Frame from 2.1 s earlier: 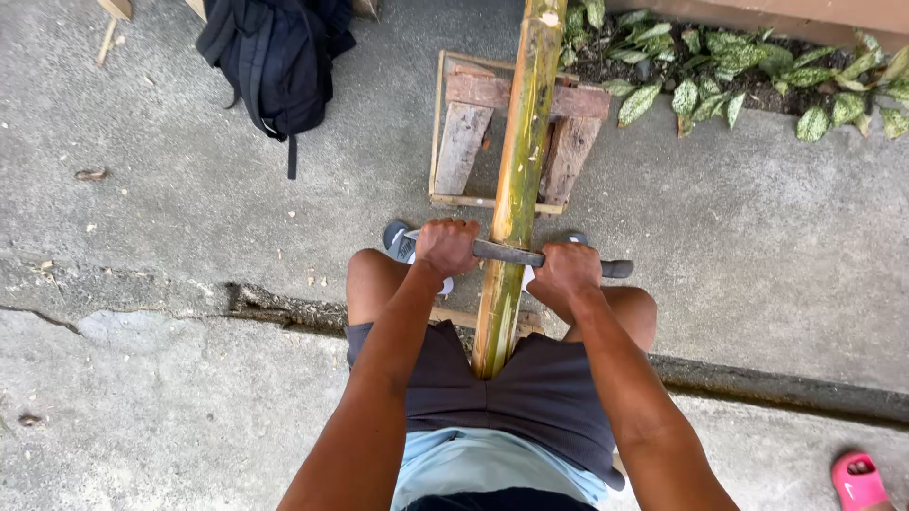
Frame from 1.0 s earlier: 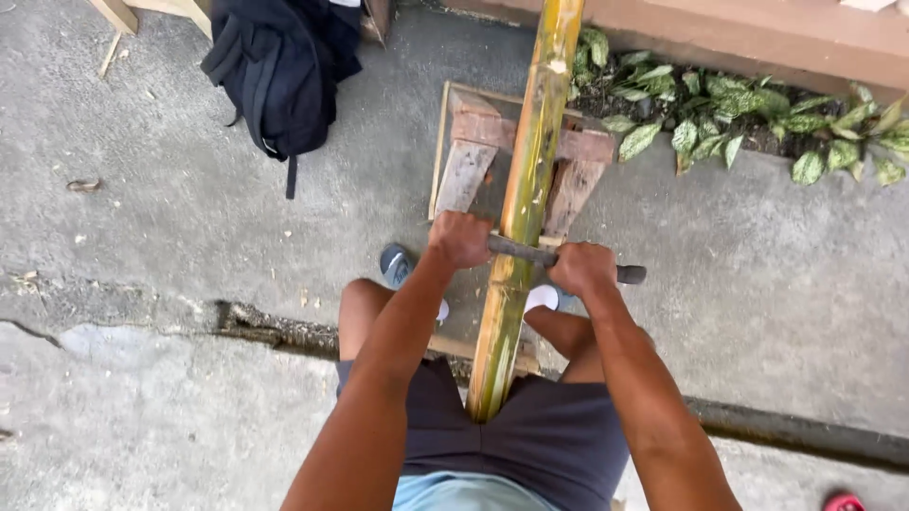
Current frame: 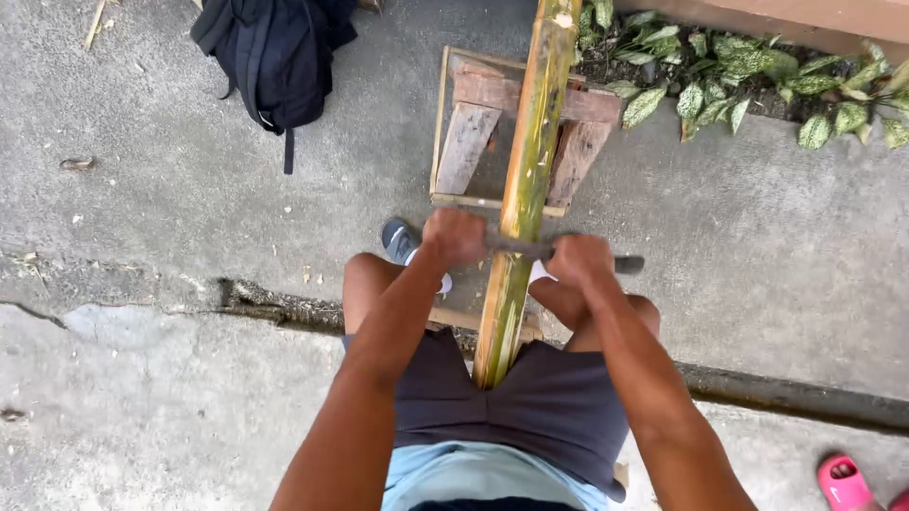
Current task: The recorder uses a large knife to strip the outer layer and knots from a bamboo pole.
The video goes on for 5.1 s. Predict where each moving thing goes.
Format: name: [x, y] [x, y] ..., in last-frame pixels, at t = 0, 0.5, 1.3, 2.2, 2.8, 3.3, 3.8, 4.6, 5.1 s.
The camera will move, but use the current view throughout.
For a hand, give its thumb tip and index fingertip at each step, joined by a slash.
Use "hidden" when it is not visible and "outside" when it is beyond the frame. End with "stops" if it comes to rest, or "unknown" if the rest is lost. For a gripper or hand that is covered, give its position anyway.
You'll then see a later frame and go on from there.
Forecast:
large knife with dark handle: [528, 248] [521, 259] [524, 265] [520, 289] [526, 285] [528, 273] [524, 301] [529, 273] [532, 278]
left hand: [484, 251]/[470, 242] [482, 270]/[467, 260] [483, 253]/[466, 251] [495, 286]/[465, 281] [492, 281]/[468, 284] [497, 267]/[470, 270] [476, 293]/[468, 289] [491, 272]/[478, 270] [487, 274]/[474, 272]
right hand: [546, 263]/[558, 263] [530, 280]/[555, 282] [537, 277]/[557, 276] [546, 296]/[542, 290] [533, 283]/[551, 285] [550, 282]/[558, 278] [550, 306]/[554, 300] [545, 289]/[555, 288] [549, 285]/[552, 283]

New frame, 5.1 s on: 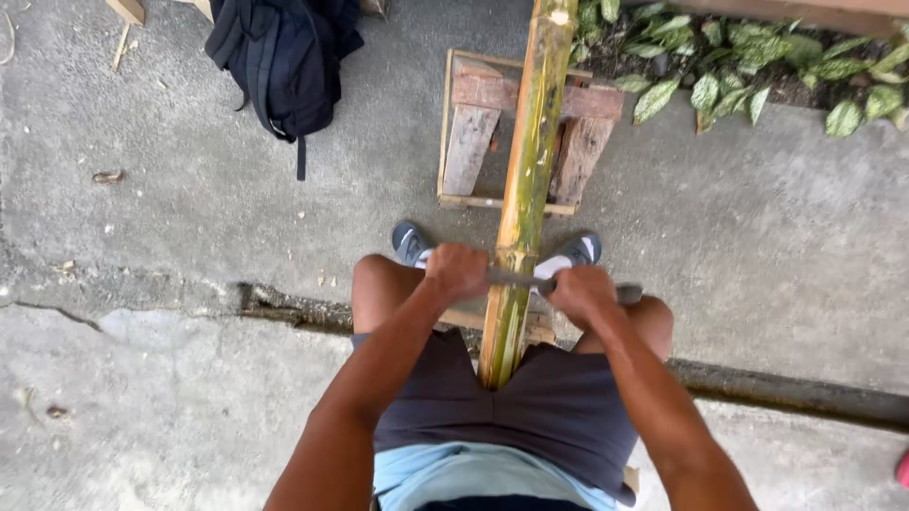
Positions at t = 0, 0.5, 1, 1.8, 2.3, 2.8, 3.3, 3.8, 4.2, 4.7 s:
large knife with dark handle: [528, 281] [528, 298] [527, 301] [536, 288] [531, 259] [528, 262] [526, 270] [529, 265] [525, 287] [530, 278]
left hand: [483, 278]/[470, 276] [476, 292]/[471, 285] [480, 298]/[470, 293] [475, 283]/[463, 275] [465, 259]/[453, 262] [464, 272]/[455, 266] [459, 269]/[453, 268] [461, 268]/[455, 262] [459, 281]/[451, 280] [465, 269]/[457, 265]
right hand: [545, 288]/[550, 286] [548, 304]/[545, 295] [551, 299]/[541, 292] [570, 303]/[578, 283] [579, 262]/[598, 270] [574, 249]/[591, 261] [582, 272]/[591, 276] [583, 271]/[589, 260] [583, 280]/[588, 281] [587, 274]/[591, 271]

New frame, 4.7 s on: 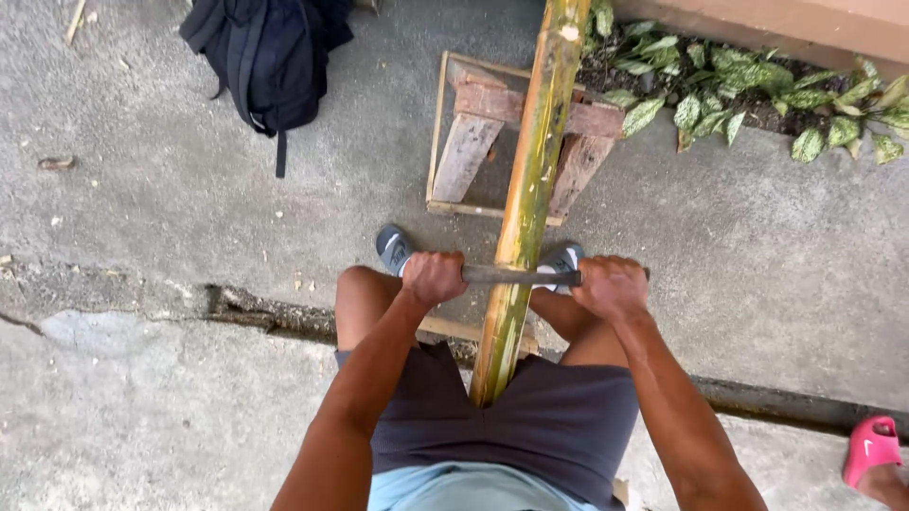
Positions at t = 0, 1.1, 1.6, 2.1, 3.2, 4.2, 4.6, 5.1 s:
large knife with dark handle: [528, 278] [532, 268] [547, 195] [544, 192] [521, 305] [536, 285] [527, 238] [522, 275]
left hand: [463, 267]/[455, 263] [464, 258]/[454, 266] [473, 185]/[468, 189] [470, 182]/[468, 178] [456, 291]/[450, 286] [470, 277]/[468, 272] [462, 239]/[456, 231] [457, 259]/[451, 249]
right hand: [584, 276]/[588, 273] [587, 268]/[595, 276] [595, 200]/[604, 205] [583, 194]/[600, 211] [547, 307]/[583, 319] [588, 300]/[589, 292] [573, 270]/[579, 261] [564, 287]/[572, 294]

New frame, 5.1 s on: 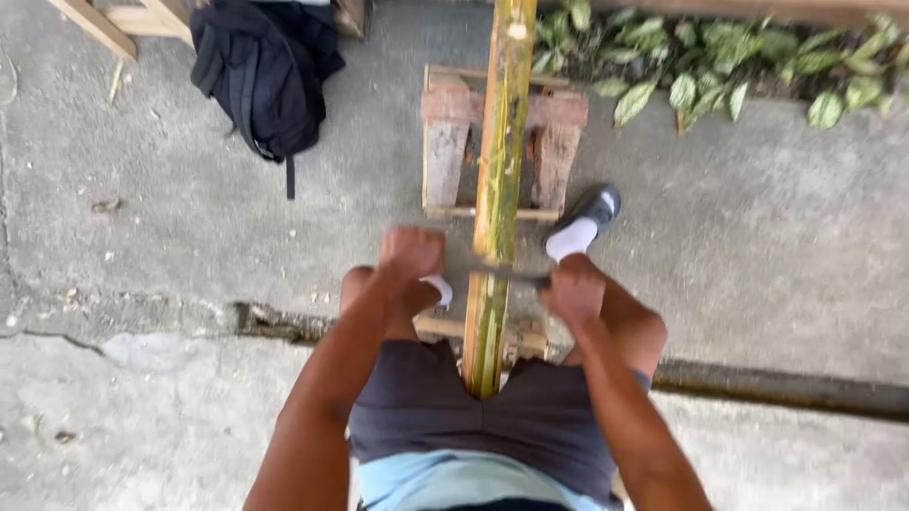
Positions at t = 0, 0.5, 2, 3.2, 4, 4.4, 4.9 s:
large knife with dark handle: [500, 273] [495, 265] [499, 244] [504, 260] [512, 209] [517, 130] [517, 167]
left hand: [433, 261]/[427, 252] [431, 247]/[425, 244] [435, 235]/[434, 230] [439, 258]/[437, 253] [443, 202]/[441, 197] [445, 123]/[441, 130] [449, 158]/[442, 165]
right hand: [547, 283]/[556, 289] [542, 276]/[550, 276] [545, 250]/[551, 247] [548, 260]/[550, 265] [560, 214]/[567, 216] [567, 146]/[576, 133] [563, 176]/[573, 173]

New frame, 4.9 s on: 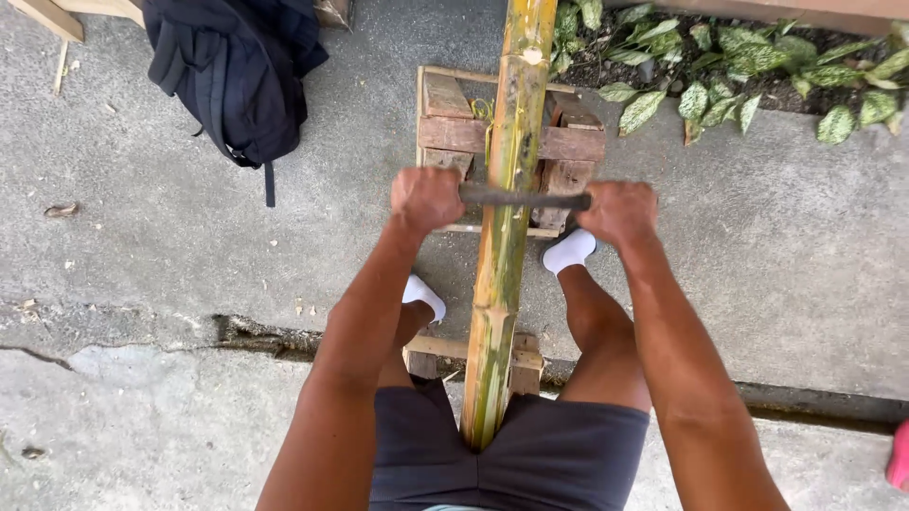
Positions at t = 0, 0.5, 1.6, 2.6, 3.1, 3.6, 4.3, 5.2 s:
large knife with dark handle: [527, 199] [521, 297] [523, 243] [511, 329] [490, 336] [494, 334] [498, 300] [493, 317]
left hand: [453, 191]/[445, 197] [454, 296]/[449, 286] [453, 237]/[451, 233] [445, 312]/[443, 302] [424, 309]/[419, 311] [443, 319]/[430, 314] [437, 269]/[425, 274] [433, 298]/[430, 296]
right hand: [575, 208]/[585, 203] [572, 302]/[571, 302] [575, 249]/[585, 250] [560, 338]/[568, 332] [527, 353]/[536, 360] [529, 350]/[536, 353] [538, 314]/[541, 313] [527, 332]/[535, 331]

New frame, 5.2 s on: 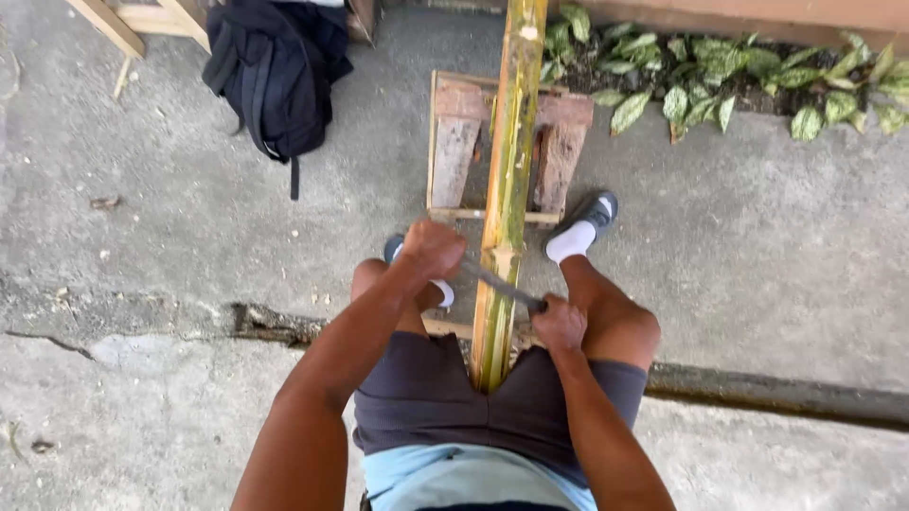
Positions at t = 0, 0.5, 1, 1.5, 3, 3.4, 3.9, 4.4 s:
large knife with dark handle: [503, 285] [508, 279] [519, 264] [522, 267] [528, 295] [533, 302] [547, 315] [543, 300]
left hand: [449, 260]/[446, 260] [451, 263]/[447, 261] [457, 258]/[453, 256] [460, 260]/[458, 255] [469, 299]/[466, 264] [456, 286]/[434, 288] [453, 278]/[467, 289] [445, 273]/[464, 284]
right hand: [535, 304]/[542, 305] [546, 295]/[555, 298] [542, 257]/[549, 267] [553, 271]/[551, 269] [536, 310]/[558, 295] [533, 315]/[561, 311] [596, 340]/[611, 332] [591, 312]/[601, 308]

